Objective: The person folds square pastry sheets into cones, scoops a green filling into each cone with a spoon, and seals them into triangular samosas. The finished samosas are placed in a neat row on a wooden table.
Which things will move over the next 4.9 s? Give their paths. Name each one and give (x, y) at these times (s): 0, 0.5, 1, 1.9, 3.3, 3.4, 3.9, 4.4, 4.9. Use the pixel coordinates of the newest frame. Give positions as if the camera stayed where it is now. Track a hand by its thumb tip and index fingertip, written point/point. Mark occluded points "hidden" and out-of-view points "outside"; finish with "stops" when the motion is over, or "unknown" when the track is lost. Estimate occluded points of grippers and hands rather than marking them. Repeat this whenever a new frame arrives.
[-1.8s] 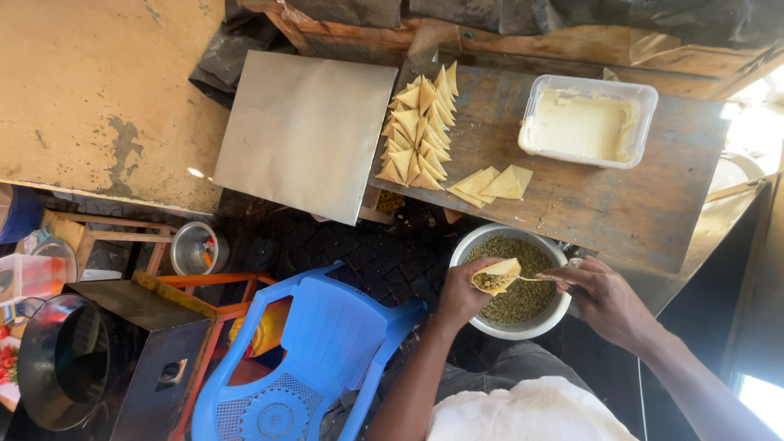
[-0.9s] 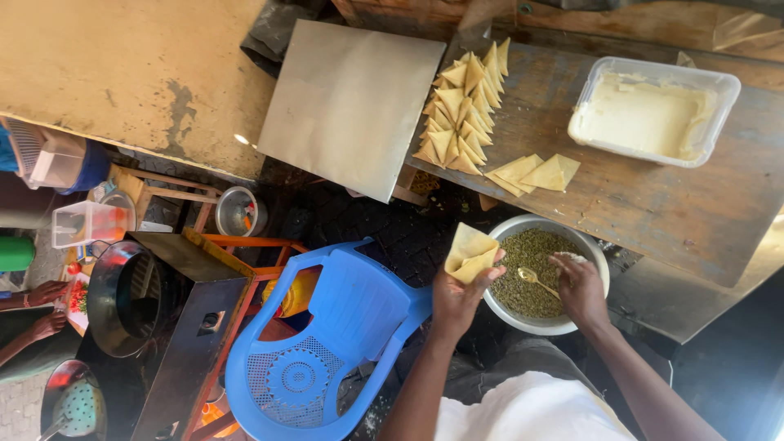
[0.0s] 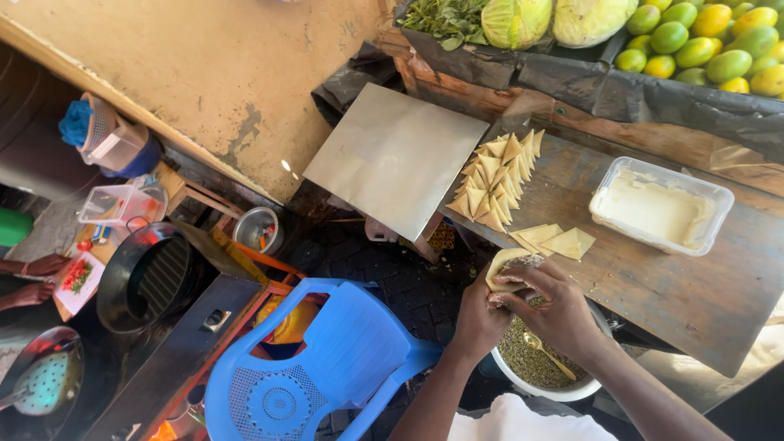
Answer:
folded samosa pastry: (506, 269) (514, 269) (524, 282) (503, 287) (474, 306) (477, 306) (496, 294) (564, 279) (531, 305)
left hand: (519, 299)/(519, 269) (528, 298)/(522, 264) (537, 294)/(537, 270) (501, 279)/(509, 271) (486, 309)/(475, 298) (491, 307)/(482, 298) (513, 301)/(502, 287) (559, 282)/(572, 264) (523, 311)/(543, 287)
right hand: (502, 304)/(499, 280) (510, 293)/(505, 275) (517, 283)/(515, 267) (527, 302)/(531, 278) (594, 209)/(591, 195) (588, 209)/(583, 204) (620, 204)/(605, 200) (612, 322)/(591, 280) (573, 341)/(559, 306)

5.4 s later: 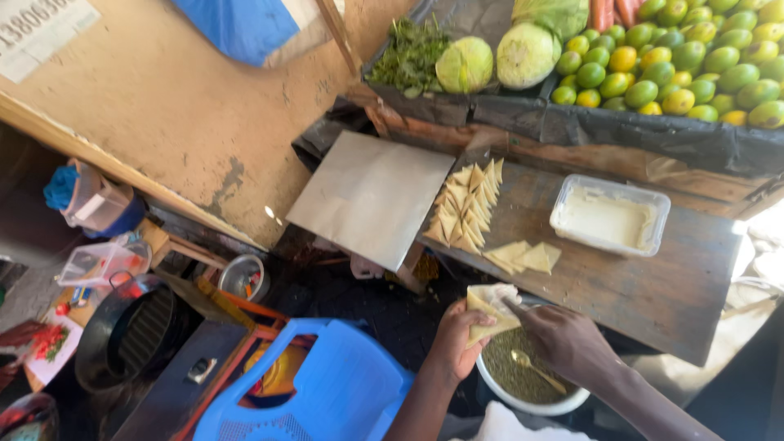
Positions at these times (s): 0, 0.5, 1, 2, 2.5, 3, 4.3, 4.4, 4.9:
folded samosa pastry: (492, 311) (499, 312) (488, 314) (506, 327) (508, 321) (530, 345) (515, 325) (498, 311) (490, 334)
left hand: (489, 314)/(495, 292) (495, 320)/(505, 303) (484, 323)/(495, 301) (511, 329)/(510, 294) (502, 321)/(511, 305) (520, 327)/(534, 317) (518, 324)/(522, 312) (504, 314)/(508, 300) (505, 341)/(495, 325)
right hand: (526, 324)/(502, 277) (516, 333)/(504, 293) (527, 322)/(503, 276) (500, 320)/(488, 276) (519, 323)/(521, 269) (533, 301)/(522, 266) (529, 294)/(522, 252) (527, 302)/(523, 259) (516, 331)/(511, 305)

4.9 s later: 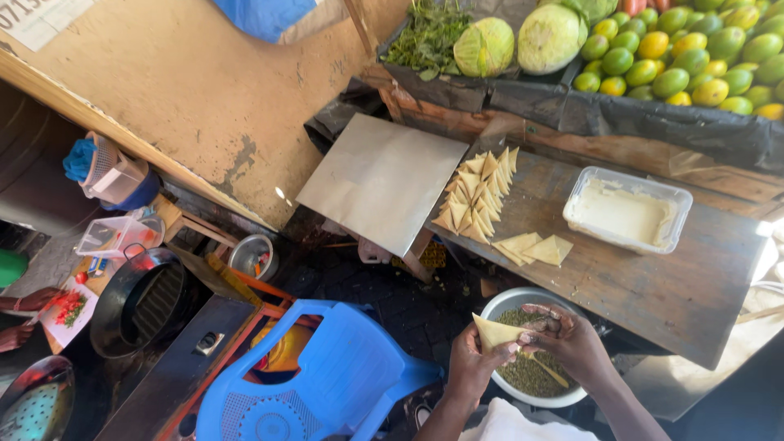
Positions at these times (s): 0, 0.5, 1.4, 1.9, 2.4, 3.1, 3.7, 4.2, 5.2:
small gold spoon: (546, 369) (546, 369) (546, 369) (546, 369) (546, 369) (543, 356) (541, 346) (540, 393) (528, 388)
folded samosa pastry: (499, 333) (502, 345) (461, 216) (464, 217) stops
folded samosa pastry: (549, 250) (549, 250) (563, 232) (562, 233) (543, 247) (496, 300) (468, 282) (477, 248) (473, 275)
left hand: (514, 343)/(505, 326) (513, 349)/(508, 339) (465, 228)/(456, 223) (473, 221)/(465, 212) (495, 269)/(506, 277) (504, 325)/(511, 301) (490, 308)/(484, 306) (491, 284)/(479, 283) (490, 310)/(480, 312)
right hand: (526, 335)/(523, 308) (530, 342)/(525, 320) (544, 263)/(539, 244) (537, 257)/(531, 246) (553, 271)/(553, 262) (506, 314)/(510, 297) (535, 299)/(534, 289) (550, 373)/(548, 355) (526, 348)/(523, 349)

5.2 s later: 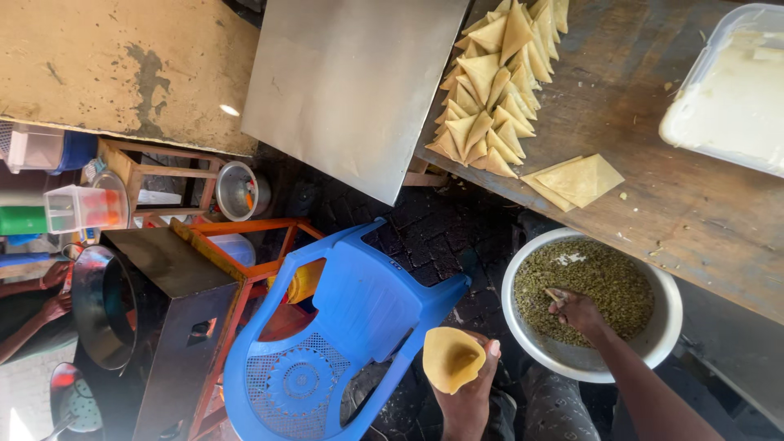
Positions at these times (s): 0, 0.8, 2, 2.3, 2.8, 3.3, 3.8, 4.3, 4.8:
small gold spoon: (557, 298) (611, 343) hidden hidden hidden hidden hidden outside hidden
folded samosa pastry: (453, 359) (546, 313) (488, 285) (514, 326) outside outside outside outside outside
left hand: (497, 346)/(482, 347) (553, 331)/(552, 303) (502, 293)/(503, 274) (532, 357)/(535, 328) outside outside outside outside outside
right hand: (557, 297)/(552, 294) (618, 366)/(609, 336) (597, 328)/(601, 332) (605, 375)/(585, 341) outside outside outside outside outside

